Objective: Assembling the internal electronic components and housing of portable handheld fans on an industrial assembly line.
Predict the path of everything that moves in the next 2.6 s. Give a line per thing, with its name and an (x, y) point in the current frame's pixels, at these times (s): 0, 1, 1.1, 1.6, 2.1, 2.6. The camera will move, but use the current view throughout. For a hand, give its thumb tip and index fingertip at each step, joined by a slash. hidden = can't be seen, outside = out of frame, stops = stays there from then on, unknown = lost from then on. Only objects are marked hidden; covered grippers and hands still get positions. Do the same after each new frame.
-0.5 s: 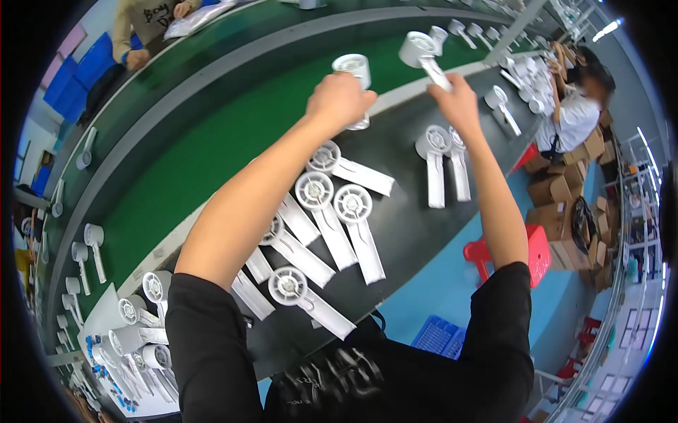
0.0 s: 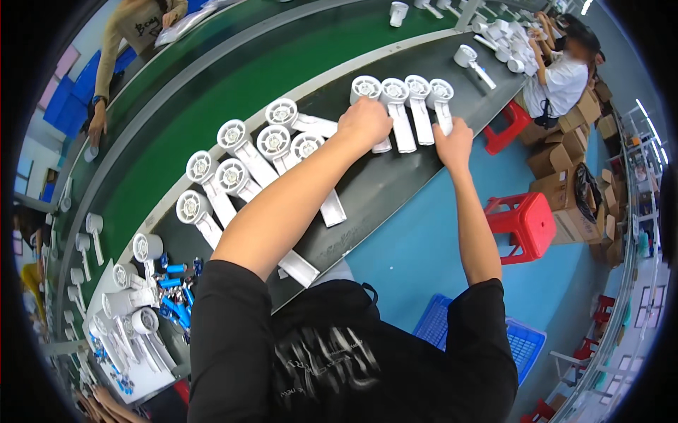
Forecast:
white fan housing: (372, 109) (318, 134) stops
white fan housing: (443, 108) (358, 147) stops
white fan housing with wires: hidden (199, 227) (199, 227) (210, 238) (211, 246) (208, 246)
blue battery with circuit board: hidden (203, 289) (203, 287) (205, 290) (186, 282) (181, 269)
left hand: (384, 117)/(368, 115) (204, 317)/(194, 309) (209, 304)/(200, 295) (213, 296)/(200, 290) (195, 287)/(183, 273) (181, 273)/(173, 264)
right hand: (436, 126)/(449, 122) (265, 285)/(242, 266) (247, 281)/(226, 257) (250, 279)/(240, 268) (234, 252)/(216, 247) (217, 246)/(211, 245)

